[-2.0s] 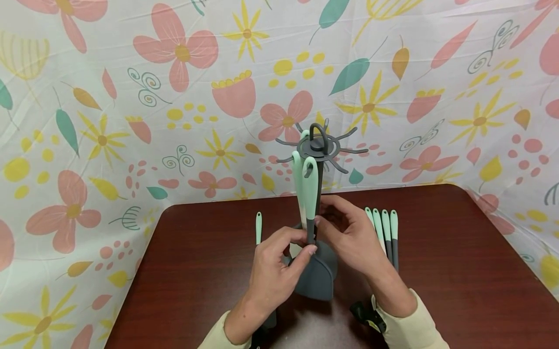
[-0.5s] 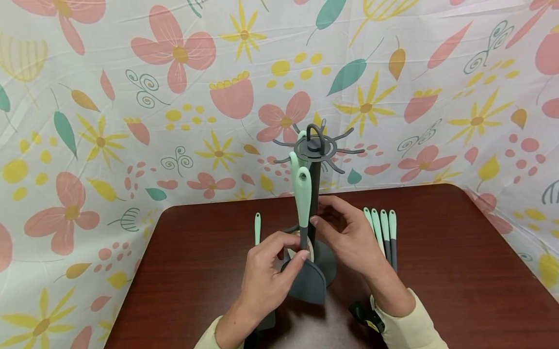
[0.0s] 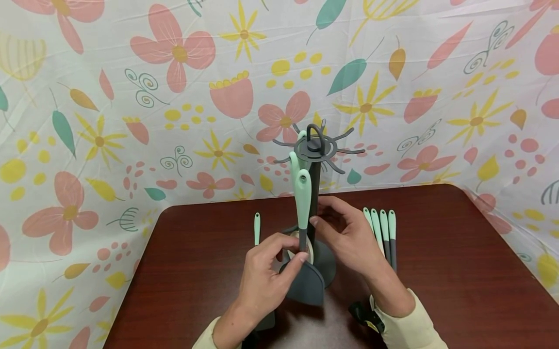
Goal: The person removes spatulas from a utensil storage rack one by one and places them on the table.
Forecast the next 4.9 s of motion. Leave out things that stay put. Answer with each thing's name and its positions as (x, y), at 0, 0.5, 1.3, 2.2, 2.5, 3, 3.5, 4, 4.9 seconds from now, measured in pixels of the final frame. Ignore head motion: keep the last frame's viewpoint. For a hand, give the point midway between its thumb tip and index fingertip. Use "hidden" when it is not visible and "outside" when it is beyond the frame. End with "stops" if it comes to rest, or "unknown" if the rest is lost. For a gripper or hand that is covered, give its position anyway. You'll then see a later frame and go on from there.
dark gray spatula with mint handle: (303, 239) (302, 242) (295, 247) (278, 244) (275, 242) (273, 241) (271, 243) (271, 249) (267, 260)
left hand: (315, 251) (313, 253) (308, 258) (291, 252) (287, 251) (285, 250) (283, 248) (282, 252) (277, 258)

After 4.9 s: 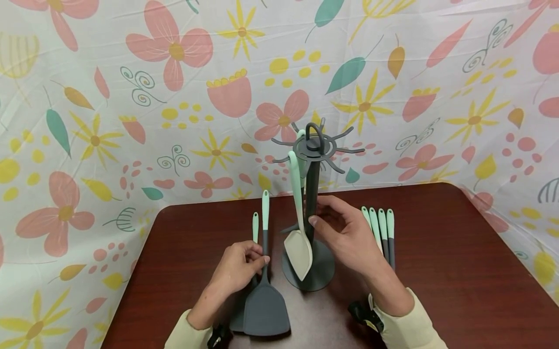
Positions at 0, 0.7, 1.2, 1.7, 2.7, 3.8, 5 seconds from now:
dark gray spatula with mint handle: (266, 260) (265, 263) (265, 266) (266, 268) (266, 270) (267, 268) (269, 279)

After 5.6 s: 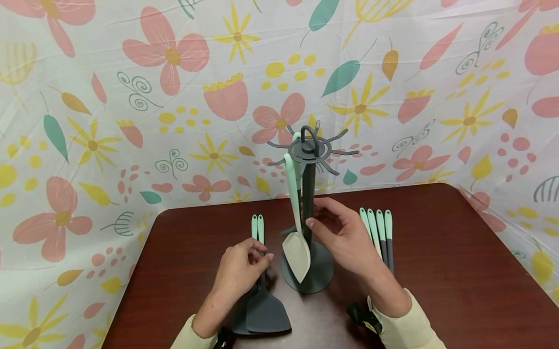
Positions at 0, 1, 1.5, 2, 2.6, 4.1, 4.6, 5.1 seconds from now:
cream spatula with mint handle: (297, 218) (297, 218) (297, 218) (297, 218) (295, 219) (286, 220) stops
left hand: (278, 253) (285, 246) (296, 238) (302, 234) (308, 232) (301, 234) stops

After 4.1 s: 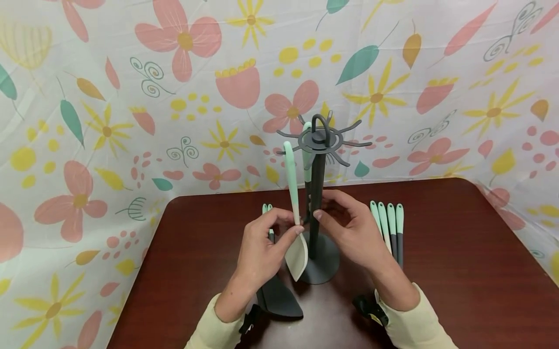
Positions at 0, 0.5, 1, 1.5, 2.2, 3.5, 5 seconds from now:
cream spatula with mint handle: (296, 211) (294, 212) (293, 212) (292, 213) (286, 215) (268, 222) (251, 234)
left hand: (311, 226) (308, 226) (307, 227) (306, 227) (300, 228) (283, 235) (262, 241)

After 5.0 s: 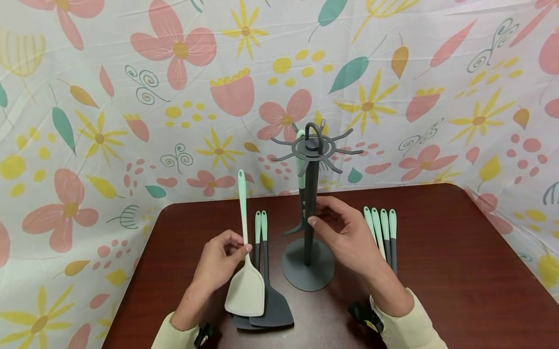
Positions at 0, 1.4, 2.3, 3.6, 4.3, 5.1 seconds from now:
cream spatula with mint handle: (245, 240) (265, 261) (267, 265) stops
left hand: (257, 248) (276, 261) (277, 266) (275, 261) (272, 246) (285, 226)

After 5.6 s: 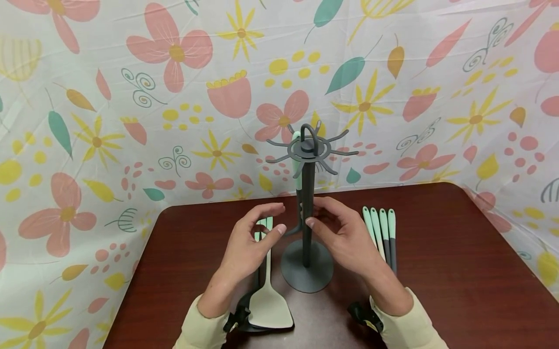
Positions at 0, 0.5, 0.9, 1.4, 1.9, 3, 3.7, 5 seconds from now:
dark gray spatula with mint handle: (300, 191) (300, 191) (300, 191) (300, 191) (298, 191) (290, 187) (288, 186) (278, 188)
left hand: (293, 216) (301, 214) (303, 210) (307, 209) (306, 211) (299, 210) (298, 209) (290, 209)

